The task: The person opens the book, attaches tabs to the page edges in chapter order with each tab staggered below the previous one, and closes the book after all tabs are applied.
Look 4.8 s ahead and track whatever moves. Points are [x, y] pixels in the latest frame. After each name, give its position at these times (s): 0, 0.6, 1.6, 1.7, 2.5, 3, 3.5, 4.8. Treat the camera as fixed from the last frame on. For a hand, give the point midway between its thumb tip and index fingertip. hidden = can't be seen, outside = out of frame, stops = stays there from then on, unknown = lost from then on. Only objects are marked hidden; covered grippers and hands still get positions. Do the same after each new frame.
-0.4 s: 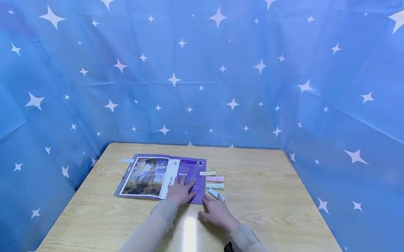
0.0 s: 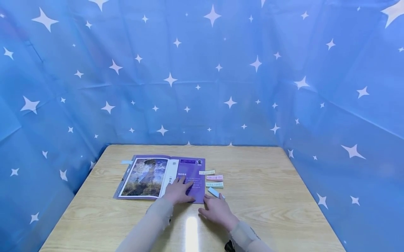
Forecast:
left hand: [199, 190] [198, 194] [194, 195] [195, 194] [195, 193] [196, 193] [203, 194] [190, 177]
right hand: [205, 206] [209, 210] [207, 207] [207, 206] [206, 206] [207, 206] [203, 201] [188, 203]

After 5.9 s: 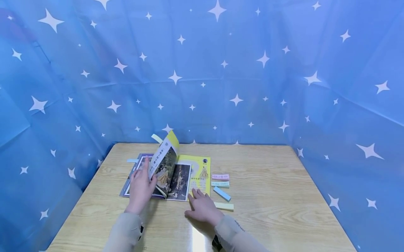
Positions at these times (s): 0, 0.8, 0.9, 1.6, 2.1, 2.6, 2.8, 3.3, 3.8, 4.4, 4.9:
left hand: [156, 166] [138, 177] [139, 178] [145, 181] [178, 186] [177, 185] [176, 183] [163, 181] stops

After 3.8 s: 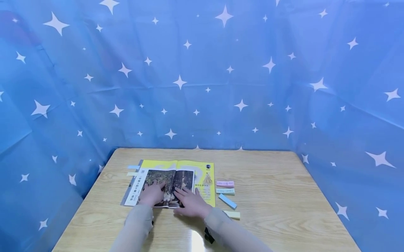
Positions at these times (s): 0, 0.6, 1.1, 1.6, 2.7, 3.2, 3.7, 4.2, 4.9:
right hand: [178, 201] [173, 197] [172, 195] [172, 187] [175, 179] [172, 190] [169, 203] [167, 209] [169, 210]

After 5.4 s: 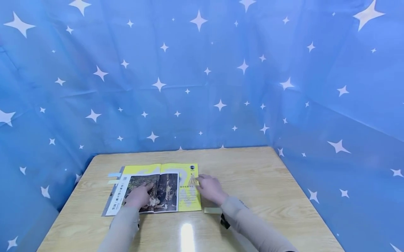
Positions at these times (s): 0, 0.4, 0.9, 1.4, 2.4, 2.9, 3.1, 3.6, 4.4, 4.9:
left hand: [153, 191] [153, 191] [153, 191] [153, 190] [154, 188] [165, 182] [181, 181] [203, 180] stops
right hand: [200, 183] [215, 180] [214, 180] [213, 179] [214, 179] [216, 178] [214, 179] [211, 181] [210, 179] [213, 179]

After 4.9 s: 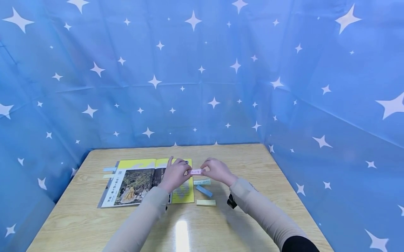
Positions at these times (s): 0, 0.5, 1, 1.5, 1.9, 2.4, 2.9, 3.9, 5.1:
pink sticky note pad: [197, 172] [196, 174] [196, 175] [192, 175] [193, 176] [208, 205] [207, 206] [210, 195] [210, 195]
pink labeled sticky tab: [197, 172] [196, 172] [195, 172] [194, 170] [200, 167] [203, 166] [203, 168] [199, 175] [195, 180]
left hand: [196, 173] [196, 174] [195, 176] [191, 178] [193, 180] [205, 207] [204, 209] [192, 193] [196, 187]
right hand: [206, 172] [205, 169] [205, 170] [208, 168] [211, 164] [214, 164] [214, 167] [208, 176] [204, 180]

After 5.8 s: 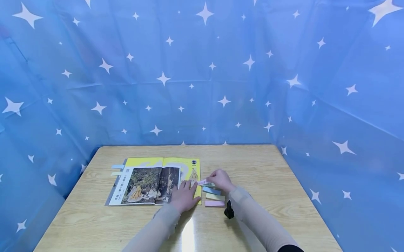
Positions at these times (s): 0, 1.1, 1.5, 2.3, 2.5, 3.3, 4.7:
left hand: [203, 190] [202, 185] [201, 186] [205, 184] [204, 185] [189, 194] [183, 196]
right hand: [212, 181] [200, 207] [199, 208] [199, 206] [199, 206] [204, 209] [204, 212]

